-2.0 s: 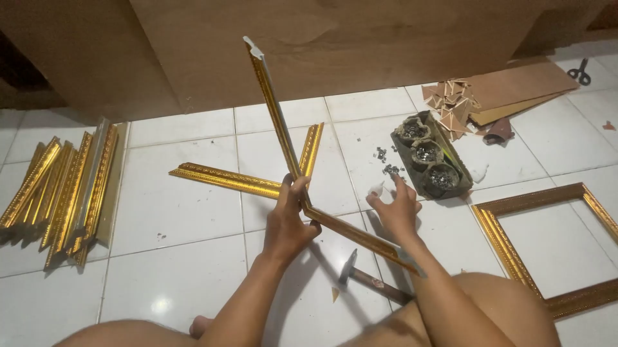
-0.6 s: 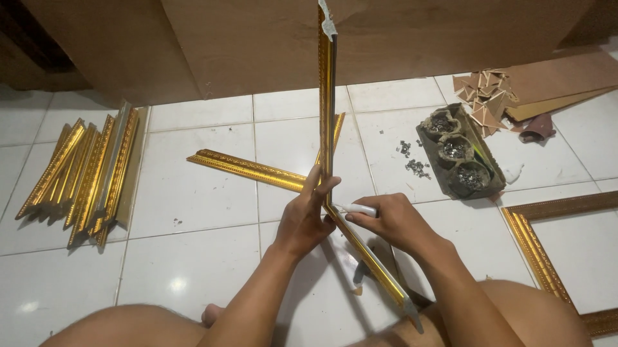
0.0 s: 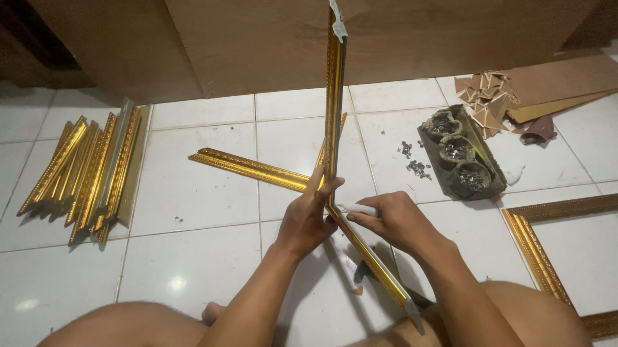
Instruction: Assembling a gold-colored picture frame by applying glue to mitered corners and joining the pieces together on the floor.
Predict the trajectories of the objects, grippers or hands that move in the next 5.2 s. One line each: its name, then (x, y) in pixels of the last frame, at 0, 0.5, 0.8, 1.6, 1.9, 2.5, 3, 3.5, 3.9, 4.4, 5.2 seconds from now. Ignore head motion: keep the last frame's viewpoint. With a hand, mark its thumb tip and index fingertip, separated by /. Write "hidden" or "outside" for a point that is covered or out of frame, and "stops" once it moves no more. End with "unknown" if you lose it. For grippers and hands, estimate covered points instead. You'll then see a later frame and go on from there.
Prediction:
gold L-shaped frame half: (330, 164) (332, 164) (331, 164) (324, 158) (316, 159) (320, 167) (319, 170) (319, 170) (316, 165) (296, 181) (290, 181)
small white glue bottle: (363, 209) (364, 209) (363, 210) (400, 189) stops
left hand: (330, 217)/(343, 180) (331, 218)/(343, 182) (330, 218)/(344, 183) (328, 216)/(336, 177) (327, 214)/(330, 172) (328, 172)/(311, 164) (338, 183)/(328, 176) (337, 184)/(328, 177) (332, 180)/(325, 174) (337, 185)/(323, 173) (308, 170)/(308, 168)
right hand: (356, 216)/(353, 211) (358, 216)/(356, 211) (358, 216)/(355, 213) (397, 195)/(399, 184) (367, 223)/(375, 198) (369, 192)/(367, 196) (379, 180)/(379, 194) (376, 179)/(378, 195) (373, 179)/(371, 188) (356, 196)/(362, 187) (357, 207)/(349, 191)

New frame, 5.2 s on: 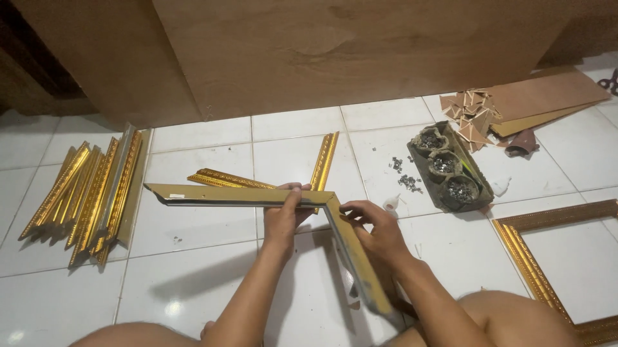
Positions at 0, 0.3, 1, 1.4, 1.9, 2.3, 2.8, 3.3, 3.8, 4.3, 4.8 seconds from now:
gold L-shaped frame half: (285, 198) (289, 195) (289, 194) (284, 192) (256, 190) (247, 192) (236, 190) (245, 196) (251, 192) (264, 193) (301, 183)
thin tan tape strip: hidden hidden (352, 206) (356, 210) (372, 206) hidden hidden hidden (343, 219) (322, 279) (322, 279)
left hand: (301, 187)/(302, 185) (319, 191)/(321, 188) (317, 189)/(318, 186) (305, 184)/(305, 181) (263, 180)/(262, 178) (259, 181)/(257, 178) (248, 177)/(243, 175) (255, 181)/(256, 190) (264, 172)/(256, 196) (282, 177)/(270, 196) (265, 180)/(289, 193)
right hand: (350, 221)/(341, 206) (352, 209)/(349, 202) (359, 202)/(355, 209) (369, 205)/(364, 210) (418, 198)/(416, 194) (491, 179)/(479, 184) (355, 207)/(362, 234) (355, 228)/(352, 218) (342, 240)/(350, 245) (328, 249)/(332, 241) (357, 193)/(347, 200)

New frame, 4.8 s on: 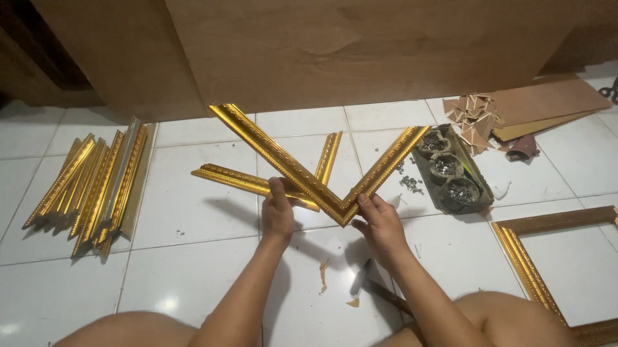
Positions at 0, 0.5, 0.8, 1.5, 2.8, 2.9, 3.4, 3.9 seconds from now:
gold L-shaped frame half: (304, 181) (305, 187) (303, 205) (319, 207) (327, 174) (327, 174) (325, 174) (323, 166)
gold L-shaped frame half: (259, 185) (235, 226) (237, 221) (238, 213) (239, 207) (238, 204) (237, 202) (233, 188)
left hand: (269, 177)/(292, 191) (310, 220)/(289, 217) (304, 254)/(283, 227) (324, 186)/(338, 189) (323, 247)/(316, 230) (323, 247)/(316, 230) (325, 248)/(316, 232) (310, 236)/(315, 220)
right hand: (360, 192)/(349, 199) (363, 194)/(354, 197) (357, 196)/(346, 202) (343, 224)/(325, 244) (341, 223)/(345, 219) (341, 223)/(346, 222) (340, 222)/(346, 222) (330, 219)/(338, 217)

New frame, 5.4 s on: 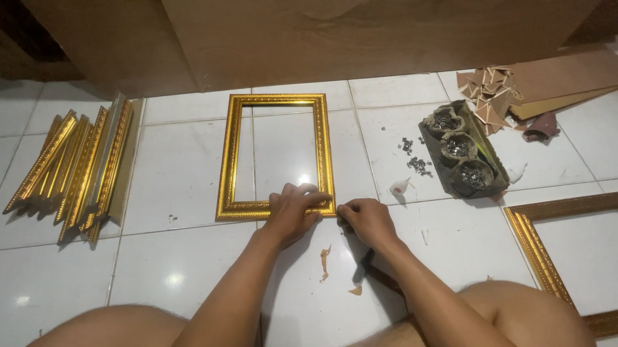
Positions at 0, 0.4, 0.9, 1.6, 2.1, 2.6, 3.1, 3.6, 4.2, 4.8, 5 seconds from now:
small white glue bottle: (399, 187) (399, 187) (399, 187) (399, 187) (364, 216) (360, 218) (357, 218) (356, 217) (357, 218) (397, 185) (396, 186)
right hand: (340, 208)/(341, 211) (340, 211)/(341, 216) (340, 210)/(340, 216) (395, 195)/(426, 176) (361, 224)/(360, 214) (358, 223)/(359, 213) (357, 225)/(358, 213) (360, 223)/(358, 210) (361, 225)/(357, 211) (392, 194)/(399, 177) (381, 205)/(394, 191)

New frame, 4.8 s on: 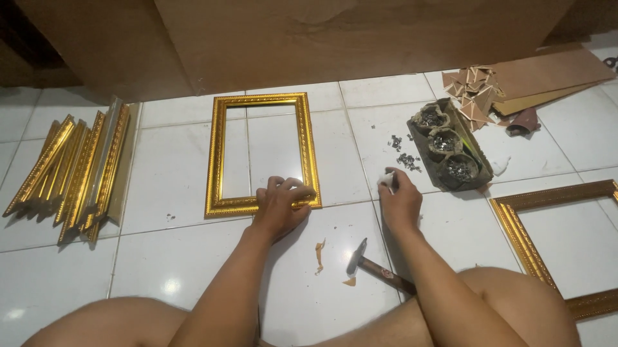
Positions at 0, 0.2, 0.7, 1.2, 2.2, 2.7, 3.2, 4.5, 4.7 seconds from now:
gold L-shaped frame half: (306, 139) (306, 138) (305, 138) (304, 141) (301, 141) (301, 141) (303, 141) (271, 206) (267, 221)
gold L-shaped frame half: (215, 166) (214, 166) (214, 167) (211, 167) (210, 169) (210, 168) (211, 168) (218, 137) (236, 133)
left hand: (306, 208)/(313, 195) (305, 208)/(313, 195) (305, 209)/(312, 196) (306, 210)/(310, 201) (311, 201)/(308, 202) (301, 177)/(300, 174) (304, 202)/(292, 196) (187, 198)/(172, 180) (184, 183)/(177, 161)
right hand: (382, 189)/(388, 173) (371, 199)/(383, 185) (337, 209)/(350, 189) (366, 176)/(351, 199) (329, 227)/(341, 207) (353, 194)/(352, 216) (357, 192)/(353, 194) (368, 182)/(343, 203) (369, 179)/(345, 191)

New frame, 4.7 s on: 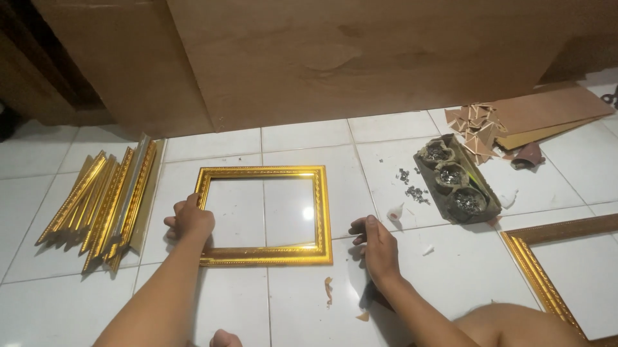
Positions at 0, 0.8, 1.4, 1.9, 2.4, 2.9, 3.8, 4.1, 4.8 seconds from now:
gold L-shaped frame half: (277, 255) (230, 235) (219, 222) (221, 220) stops
gold L-shaped frame half: (251, 172) (298, 176) (298, 179) stops
small white glue bottle: (395, 214) (395, 214) (395, 214) (395, 214) (395, 214) (395, 214) (395, 214) (392, 219) (349, 245)
left hand: (201, 218)/(197, 198) (342, 221)/(338, 200) (307, 242)/(311, 220) (311, 244)/(308, 231) (314, 246)/(312, 232) (311, 232)/(315, 228) (312, 233)/(315, 229) (311, 232)/(315, 230) (307, 238)/(312, 236)
right hand: (373, 216)/(352, 228) (380, 215)/(365, 216) (348, 235)/(344, 228) (339, 240)/(335, 228) (336, 241)/(331, 231) (337, 241)/(334, 231) (374, 231)/(382, 227) (383, 216)/(386, 211) (350, 252)/(347, 241)

